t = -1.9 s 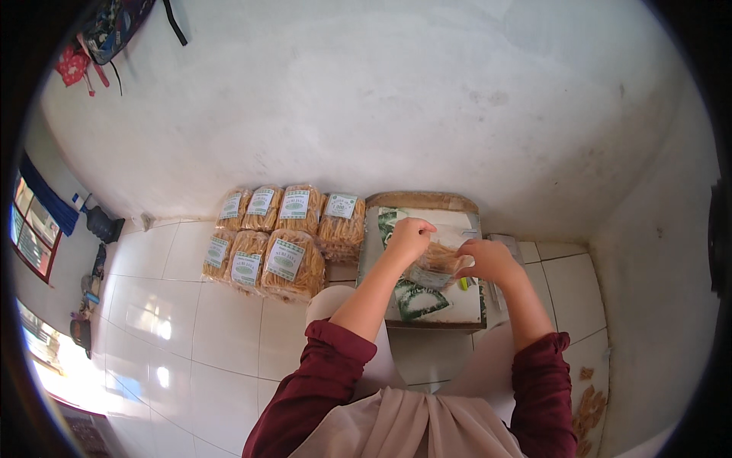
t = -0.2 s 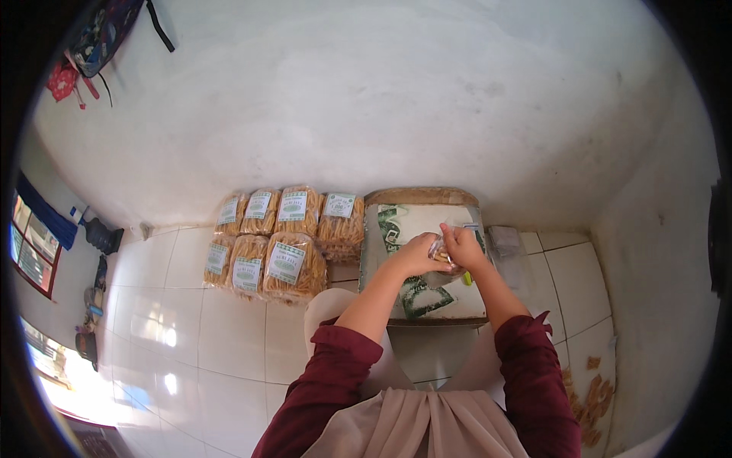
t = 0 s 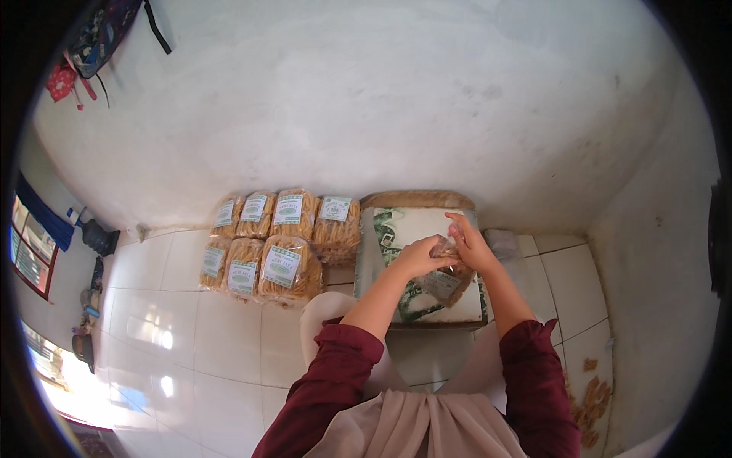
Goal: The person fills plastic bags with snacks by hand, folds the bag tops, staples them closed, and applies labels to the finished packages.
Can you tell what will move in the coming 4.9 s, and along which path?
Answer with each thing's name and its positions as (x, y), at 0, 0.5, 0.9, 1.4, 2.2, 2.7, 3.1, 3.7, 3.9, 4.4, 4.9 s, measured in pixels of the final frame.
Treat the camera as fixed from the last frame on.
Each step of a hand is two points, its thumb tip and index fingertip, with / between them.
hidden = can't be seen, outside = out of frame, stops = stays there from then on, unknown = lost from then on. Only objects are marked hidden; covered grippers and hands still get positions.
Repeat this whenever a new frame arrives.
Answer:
left hand: (454, 265)/(441, 244) (438, 244)/(435, 242) (434, 241)/(422, 244) (430, 248)/(430, 237) (423, 234)/(416, 235) (421, 234)/(420, 232) (419, 229)/(417, 228) (427, 248)/(422, 239) (425, 248)/(423, 243) (439, 279)/(442, 276) (438, 249)/(442, 238)
right hand: (452, 227)/(447, 219) (468, 261)/(468, 243) (494, 253)/(499, 252) (481, 259)/(482, 251) (486, 241)/(483, 229) (453, 241)/(444, 207) (454, 253)/(443, 229) (461, 244)/(451, 239) (463, 242)/(451, 237) (467, 241)/(457, 241) (454, 247)/(448, 246)

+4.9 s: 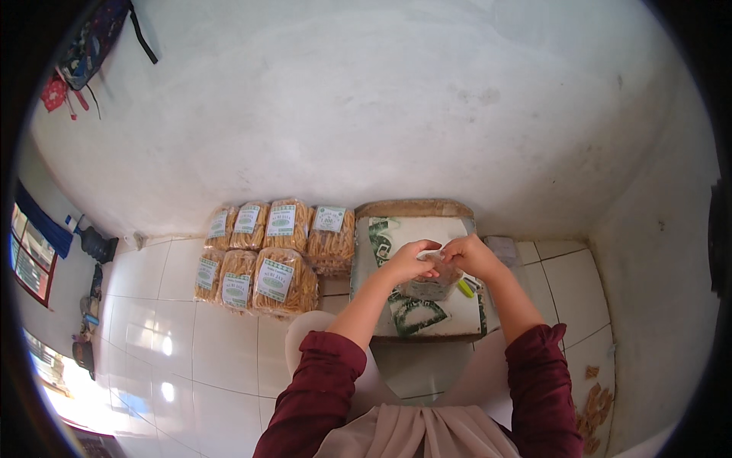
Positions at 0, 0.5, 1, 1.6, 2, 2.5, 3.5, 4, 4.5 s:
clear plastic bag of snack sticks: (433, 276) (438, 277) (443, 275) (448, 275) (451, 275) (447, 277) (432, 278) stops
left hand: (436, 262)/(440, 251) (439, 265)/(445, 250) (446, 254)/(449, 253) (448, 256)/(453, 259) (451, 254)/(454, 257) (444, 257)/(448, 259) (434, 256)/(438, 261) stops
right hand: (452, 261)/(446, 259) (452, 252)/(440, 246) (458, 242)/(454, 239) (459, 238)/(462, 232) (478, 229)/(477, 220) (473, 265)/(471, 256) (442, 264)/(443, 256) (441, 276)/(434, 259) (449, 275)/(447, 263)

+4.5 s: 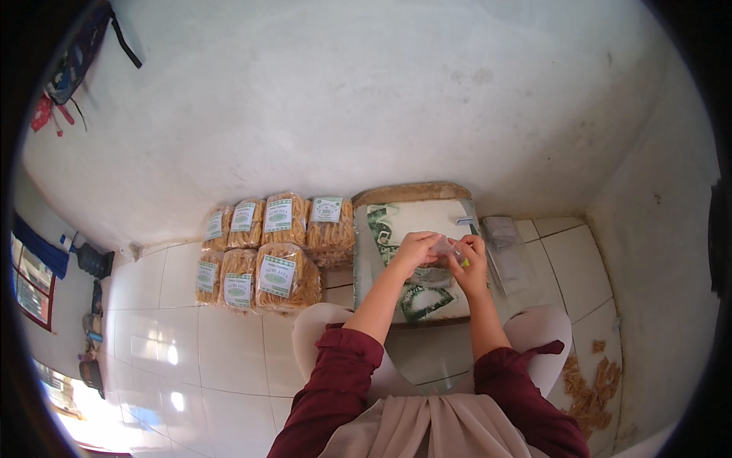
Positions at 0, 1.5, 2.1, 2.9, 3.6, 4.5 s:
left hand: (437, 234)/(443, 238) (439, 239)/(448, 239) (439, 237)/(432, 211) (434, 241)/(440, 234) (422, 227)/(425, 229) (425, 229)/(428, 232)
right hand: (453, 257)/(450, 245) (441, 248)/(440, 241) (442, 246)/(446, 244) (441, 240)/(443, 242) (446, 256)/(448, 249) (441, 238)/(445, 239)

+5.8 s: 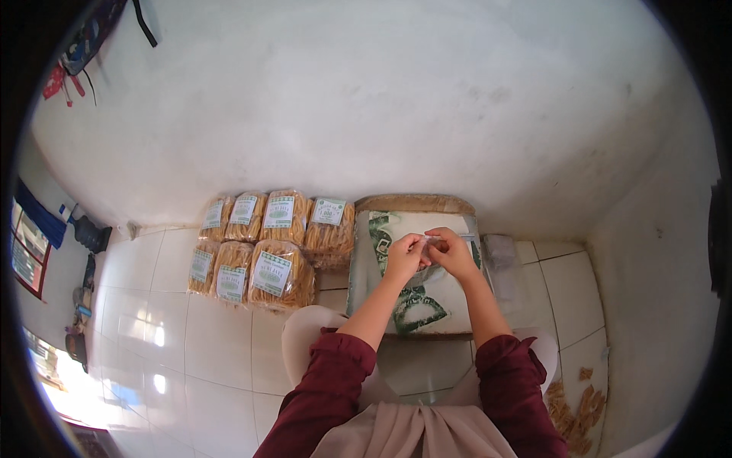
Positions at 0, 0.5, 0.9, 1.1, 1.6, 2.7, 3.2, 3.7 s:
clear plastic bag of snack sticks: (424, 262) (433, 259) (434, 264) (435, 266) (434, 269) (437, 271) (428, 273) (423, 274)
left hand: (423, 241)/(426, 240) (424, 244)/(423, 238) (426, 247)/(427, 246) (427, 248)/(428, 247) (428, 252)/(428, 250) (434, 256)/(433, 254) (432, 252)/(432, 249) (429, 251)/(430, 249)
right hand: (432, 247)/(430, 237) (437, 244)/(439, 242) (440, 246)/(439, 240) (441, 246)/(438, 241) (448, 250)/(442, 248) (454, 262)/(449, 252) (445, 261)/(446, 257) (447, 269)/(442, 262)

